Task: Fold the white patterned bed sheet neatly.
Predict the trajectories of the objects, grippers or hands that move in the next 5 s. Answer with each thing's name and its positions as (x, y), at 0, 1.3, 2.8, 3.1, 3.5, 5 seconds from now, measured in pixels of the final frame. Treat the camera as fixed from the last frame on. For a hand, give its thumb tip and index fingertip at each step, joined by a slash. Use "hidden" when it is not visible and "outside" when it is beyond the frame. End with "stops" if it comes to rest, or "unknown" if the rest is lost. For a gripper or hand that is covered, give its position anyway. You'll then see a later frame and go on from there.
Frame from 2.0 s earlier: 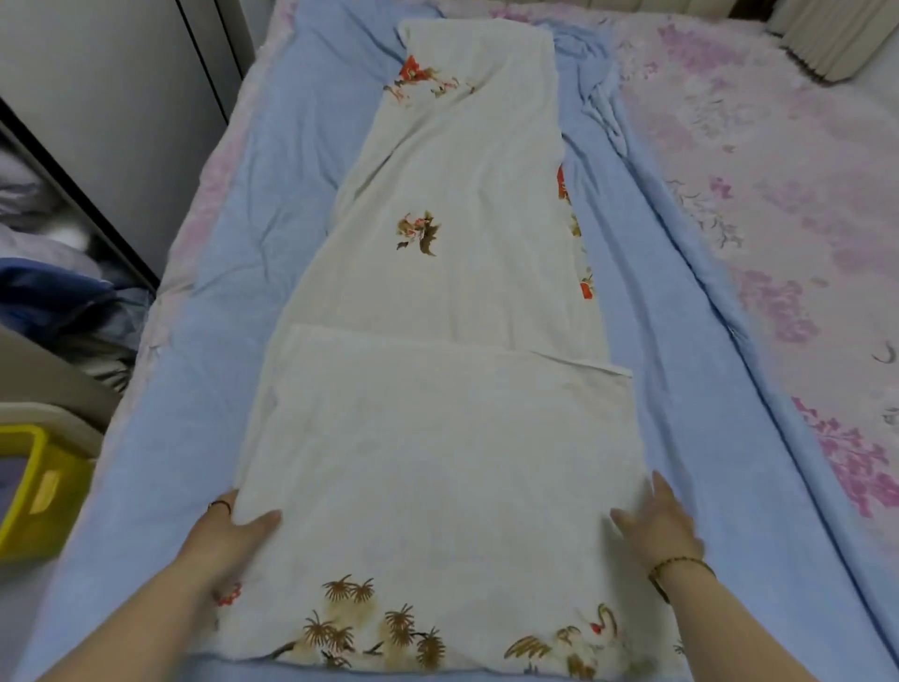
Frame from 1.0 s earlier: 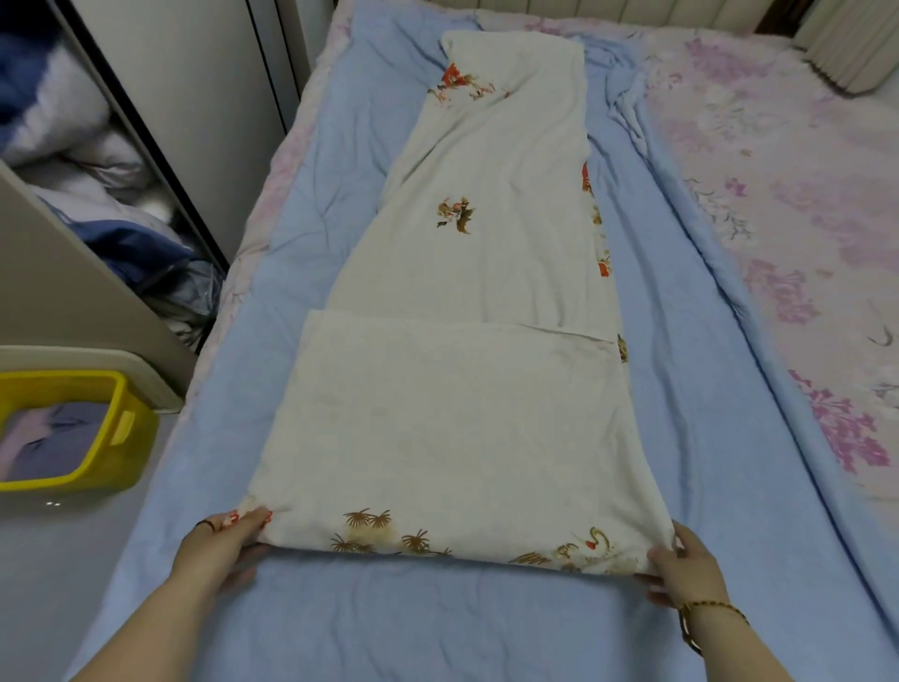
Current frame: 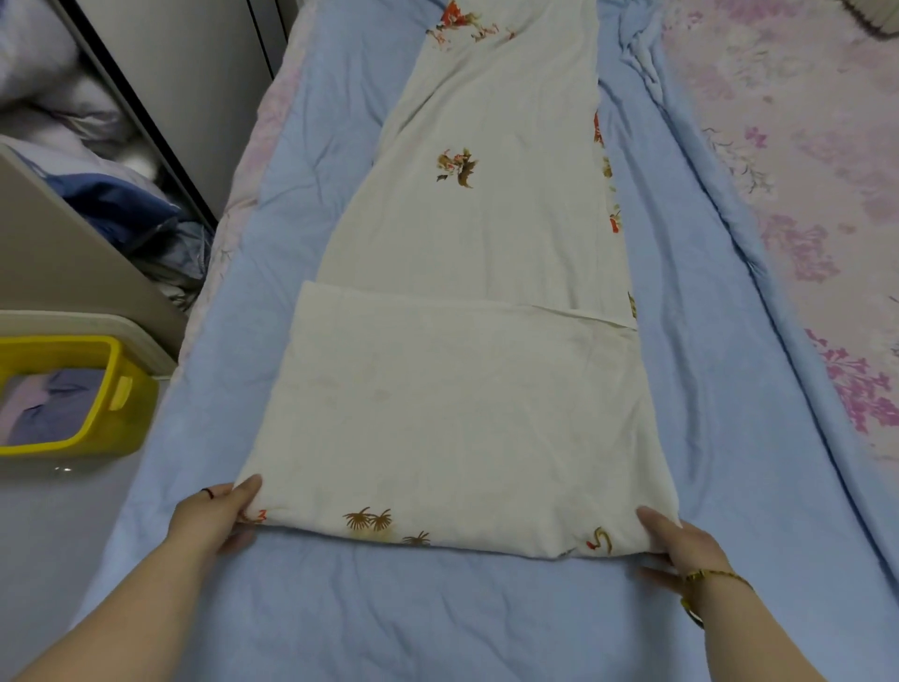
white floral patterned bed sheet: (471, 309) outside (482, 243) (474, 257) (473, 255) (467, 264)
left hand: (261, 476)/(258, 490) outside (311, 205)/(308, 224) (296, 357)/(253, 342) (265, 365)/(255, 375) (278, 357)/(267, 371)
right hand: (638, 510)/(642, 517) outside (646, 266)/(621, 270) (594, 427)/(618, 425) (625, 417)/(626, 433) (582, 431)/(586, 446)

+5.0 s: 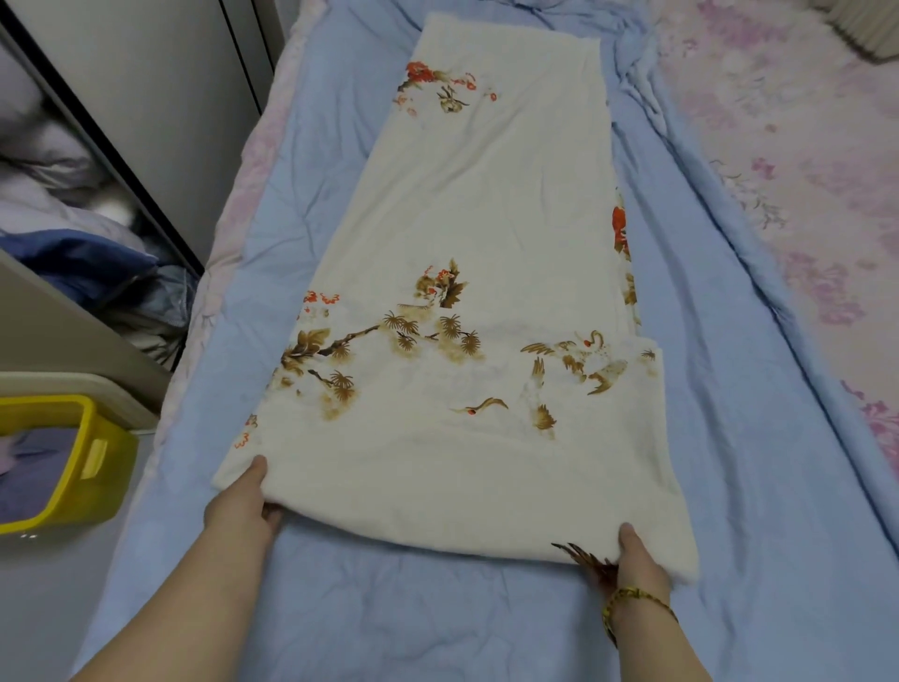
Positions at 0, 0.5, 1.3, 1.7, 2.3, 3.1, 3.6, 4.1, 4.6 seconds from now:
white floral patterned bed sheet: (478, 330) (479, 473) (463, 533) (487, 404) (478, 379) (475, 370) (475, 364) (470, 372) (478, 377)
left hand: (266, 451)/(254, 463) (61, 595)/(26, 616) (56, 581)/(38, 598) (233, 363)/(260, 366) (328, 384)/(287, 365) (355, 339)/(348, 342) (332, 347)/(328, 315) (374, 430)/(351, 392) (260, 562)/(235, 570)
right hand: (616, 521)/(618, 532) outside outside (693, 464)/(667, 462) (652, 485)/(673, 492) (685, 455)/(675, 471) (632, 420)/(678, 403) (525, 469)/(551, 432) (619, 640)/(599, 665)

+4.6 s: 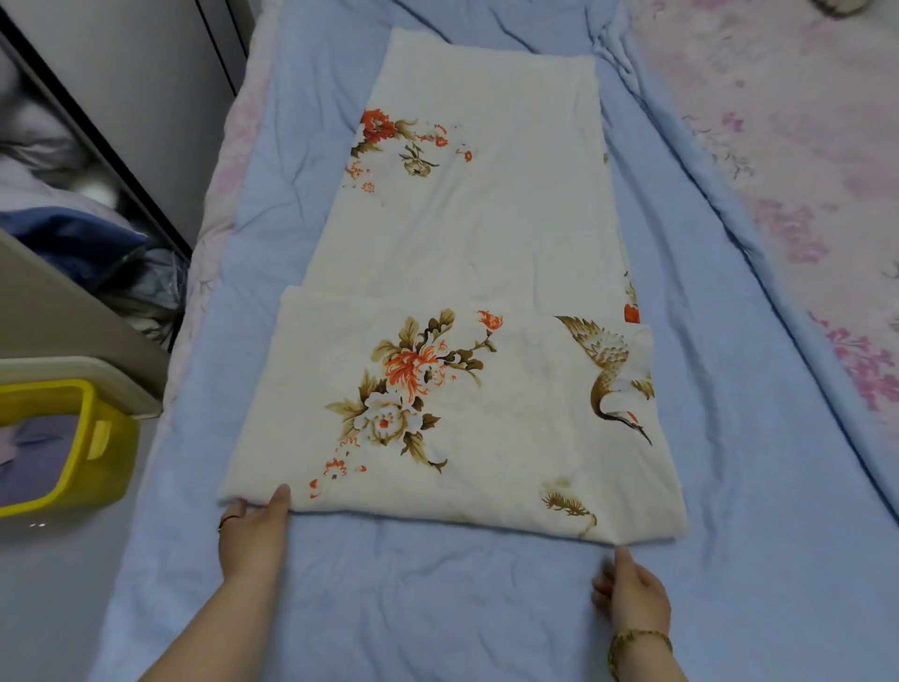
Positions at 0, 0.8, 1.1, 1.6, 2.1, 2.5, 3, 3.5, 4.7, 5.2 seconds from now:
white floral patterned bed sheet: (471, 316) (447, 454) outside (440, 376) (465, 314) (466, 318) (464, 321) (466, 321) (440, 503) (465, 339)
left hand: (279, 493)/(255, 505) (146, 602)/(130, 598) outside (163, 427)/(166, 413) (297, 334)/(262, 324) (290, 382)/(251, 389) (260, 411)/(236, 424) (311, 410)/(307, 415) (179, 595)/(158, 595) (296, 276)/(315, 280)
right hand: (611, 541)/(594, 563) outside outside (742, 543)/(740, 577) (623, 396)/(623, 382) (624, 463)/(633, 467) (660, 452)/(683, 480) (586, 456)/(586, 452) (689, 673)/(682, 656) (652, 335)/(625, 344)

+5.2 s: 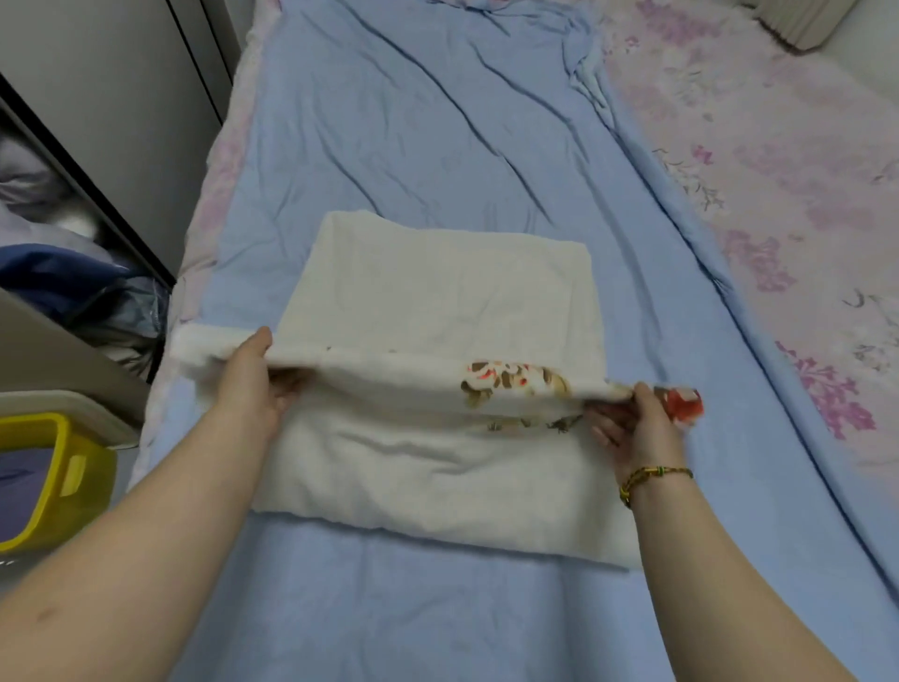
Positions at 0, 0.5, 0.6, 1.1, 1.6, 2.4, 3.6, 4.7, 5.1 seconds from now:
white floral patterned bed sheet: (442, 387) (442, 386) (438, 384) (440, 386) (440, 383) (402, 590) (431, 397) (386, 468) (394, 463)
left hand: (272, 328)/(292, 331) (349, 409)/(323, 370) (332, 397)/(298, 361) (261, 425)/(234, 441) (289, 444)/(286, 448) outside/(163, 670) (291, 397)/(238, 370) (203, 476)/(202, 482) (220, 467)/(212, 473)
right hand: (624, 380)/(599, 387) (543, 428)/(592, 402) (566, 421)/(618, 412) (587, 468)/(621, 452) (543, 490)/(543, 498) outside (475, 411)/(499, 379) (345, 461)/(359, 413) (298, 458)/(319, 415)

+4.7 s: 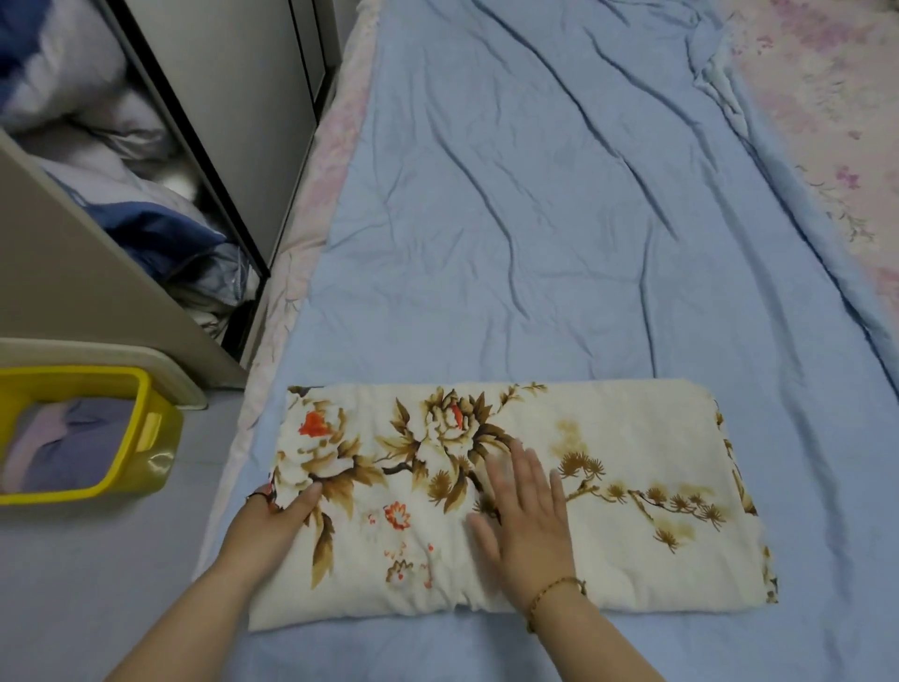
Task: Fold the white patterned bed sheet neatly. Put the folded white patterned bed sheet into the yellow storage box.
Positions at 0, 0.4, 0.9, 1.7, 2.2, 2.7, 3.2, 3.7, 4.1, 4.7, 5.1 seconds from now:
white floral patterned bed sheet: (513, 499) (509, 488) (580, 504) (689, 496) (664, 487) (651, 494) (775, 573) outside outside outside outside
left hand: (318, 477)/(310, 480) (331, 468)/(323, 473) (477, 500)/(473, 443) (665, 498)/(581, 415) (662, 494)/(576, 424) (603, 498)/(518, 452) (721, 582)/(602, 498) (505, 626)/(450, 558) outside outside outside
right hand: (475, 487)/(486, 432) (401, 466)/(422, 421) (451, 416)/(445, 418) (748, 476)/(738, 437) (635, 427)/(649, 392) (690, 502)/(716, 492) (811, 582)/(776, 547) (775, 653)/(798, 631) outside outside outside

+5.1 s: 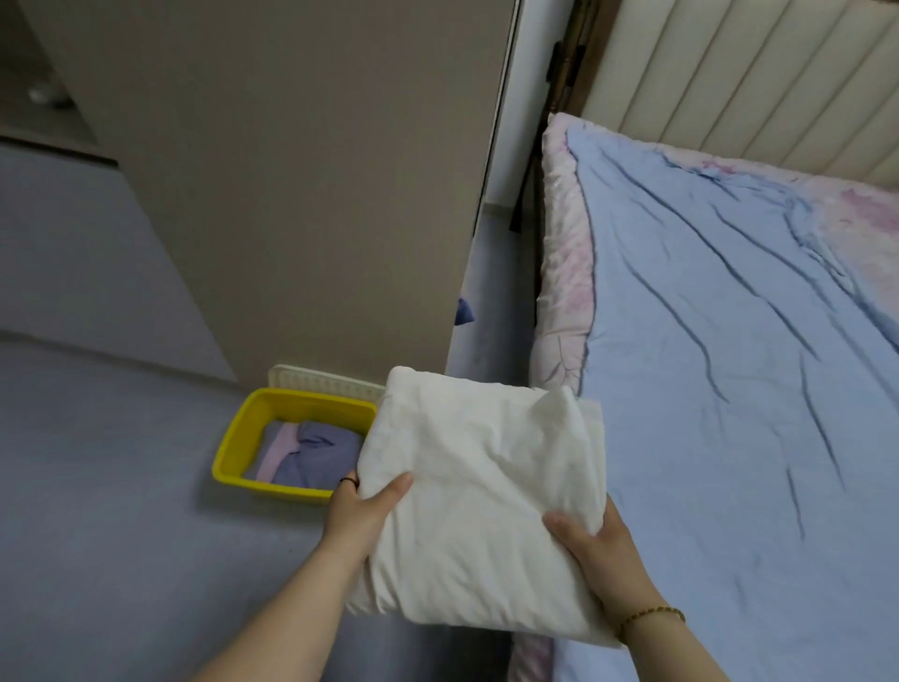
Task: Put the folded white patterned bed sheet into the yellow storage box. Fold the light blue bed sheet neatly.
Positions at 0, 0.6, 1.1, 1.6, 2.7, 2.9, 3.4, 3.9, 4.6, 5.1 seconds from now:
white floral patterned bed sheet: (485, 503) (310, 389) (299, 437) (300, 443) (304, 453) (303, 452) (307, 407) (307, 407) hidden hidden
light blue bed sheet: (730, 394) (730, 394) (730, 394) (730, 394) (730, 394) (730, 394) (730, 394) (730, 394) (730, 394) (754, 535)
left hand: (409, 479)/(392, 467) (270, 383)/(257, 383) (268, 423)/(254, 422) (276, 430)/(254, 417) (294, 468)/(285, 430) (290, 462)/(286, 432) (344, 396)/(350, 377) (527, 482)/(541, 479) (575, 593)/(557, 595) (575, 580)/(565, 598)
right hand: (544, 508)/(559, 479) (363, 404)/(375, 386) (333, 447)/(340, 427) (336, 458)/(359, 435) (308, 476)/(316, 443) (321, 464)/(320, 446) (379, 424)/(379, 415) (571, 578)/(569, 567) outside outside

